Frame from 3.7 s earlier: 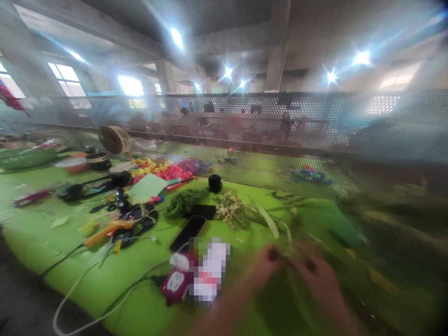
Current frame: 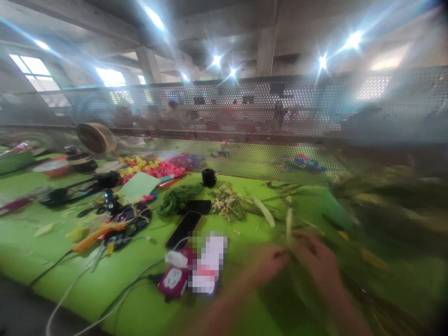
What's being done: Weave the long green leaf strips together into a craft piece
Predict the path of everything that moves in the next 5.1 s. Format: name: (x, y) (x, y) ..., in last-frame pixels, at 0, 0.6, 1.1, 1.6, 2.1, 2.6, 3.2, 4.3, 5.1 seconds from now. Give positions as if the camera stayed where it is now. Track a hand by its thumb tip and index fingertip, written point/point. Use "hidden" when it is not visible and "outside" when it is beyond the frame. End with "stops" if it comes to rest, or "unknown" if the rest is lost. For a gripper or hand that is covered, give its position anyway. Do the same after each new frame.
woven green leaf strips: (290, 248) (287, 245) (285, 244) (281, 242) (283, 245) (288, 249) stops
left hand: (271, 259)/(276, 266) (263, 256)/(268, 251) (264, 256)/(271, 250) (269, 250)/(268, 253) (269, 252)/(270, 254) (273, 261)/(273, 257) (271, 258)/(271, 254) (264, 255)/(268, 253) (267, 263)/(273, 255)
right hand: (279, 245)/(278, 240) (271, 247)/(271, 247) (273, 245)/(271, 246) (271, 249)/(267, 242) (270, 247)/(265, 245) (273, 247)/(274, 251) (271, 248)/(270, 250) (274, 245)/(273, 248) (269, 249)/(267, 250)

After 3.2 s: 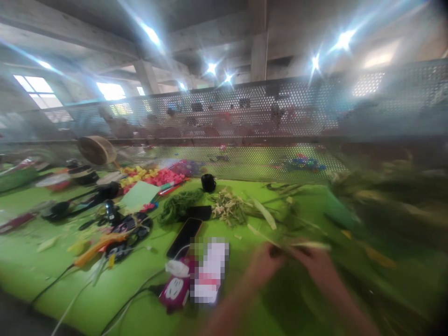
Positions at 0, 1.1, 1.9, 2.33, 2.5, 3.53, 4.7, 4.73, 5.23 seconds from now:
left hand: (274, 262)/(274, 257) (267, 258)/(271, 257) (270, 266)/(277, 258) (274, 274)/(278, 275) (272, 270)/(276, 270) (276, 257)/(276, 266) (272, 264)/(267, 260) (272, 264)/(268, 259) (271, 254)/(275, 258)

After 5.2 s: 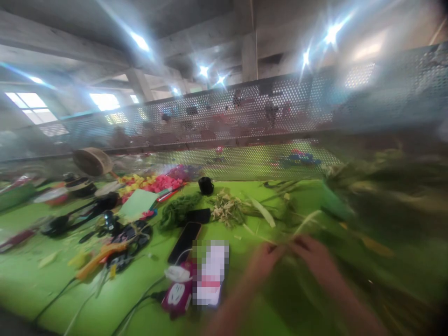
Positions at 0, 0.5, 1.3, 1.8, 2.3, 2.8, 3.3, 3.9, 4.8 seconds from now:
woven green leaf strips: (286, 245) (285, 242) (279, 241) (280, 240) (277, 240) (275, 241) (286, 241) (286, 242) (279, 240)
left hand: (268, 250)/(274, 254) (265, 248)/(266, 249) (261, 244)/(262, 245) (262, 249)/(259, 243) (263, 245)/(264, 246) (258, 240)/(258, 243) (270, 251)/(272, 249) (267, 260)/(273, 250) (258, 240)/(263, 249)
right hand: (272, 246)/(273, 249) (275, 243)/(276, 240) (268, 252)/(264, 252) (267, 252)/(265, 252) (266, 254)/(261, 255) (268, 248)/(265, 247) (273, 242)/(272, 246) (272, 246)/(273, 253) (269, 246)/(267, 248)

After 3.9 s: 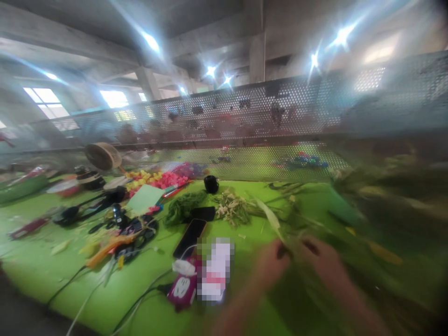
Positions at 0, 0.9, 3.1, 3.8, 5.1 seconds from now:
woven green leaf strips: (293, 245) (286, 242) (283, 238) (276, 241) (281, 241)
left hand: (273, 261)/(279, 252) (264, 241)/(269, 250) (264, 241)/(260, 243) (258, 237)/(259, 244) (264, 242)/(260, 244)
right hand: (278, 247)/(278, 254) (275, 247)/(272, 249) (267, 258)/(266, 256) (265, 264)/(261, 268) (264, 253)/(264, 254)

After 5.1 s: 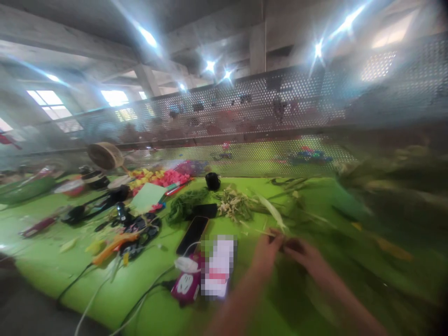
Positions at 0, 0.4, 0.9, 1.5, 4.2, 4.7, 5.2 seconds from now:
woven green leaf strips: (285, 237) (287, 237) (292, 240) (293, 241) (279, 235) (286, 235) (284, 235)
left hand: (267, 238)/(263, 241) (268, 240)/(265, 244) (273, 244)/(270, 246) (275, 247)/(274, 252) (266, 240)/(264, 243) stops
right hand: (267, 250)/(267, 250) (274, 245)/(272, 246) (279, 245)/(276, 246) (277, 245)/(282, 248) (281, 250)/(277, 247) (281, 245)/(277, 245) (275, 253)/(270, 250)

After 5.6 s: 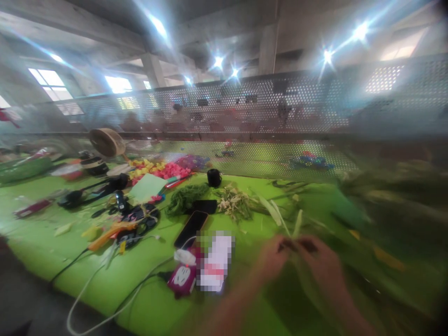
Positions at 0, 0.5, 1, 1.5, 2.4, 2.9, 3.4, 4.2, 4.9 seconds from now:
woven green leaf strips: (292, 242) (290, 240) (291, 242) (291, 243) (292, 247) (294, 248) (291, 246) (285, 238) (275, 234)
left hand: (270, 253)/(277, 253) (271, 245)/(271, 251) (269, 253)/(272, 255) (277, 259)/(278, 259) (274, 259)/(274, 258) (269, 261)/(271, 260) (269, 263)/(272, 263) (269, 244)/(267, 247) (258, 233)/(253, 236)
right hand: (279, 247)/(279, 247) (280, 245)/(279, 247) (278, 250)/(275, 249) (273, 246)/(275, 248) (282, 252)/(280, 254) (283, 254)/(281, 258) (281, 257)/(276, 259) (278, 255)/(272, 245) (262, 264)/(257, 267)

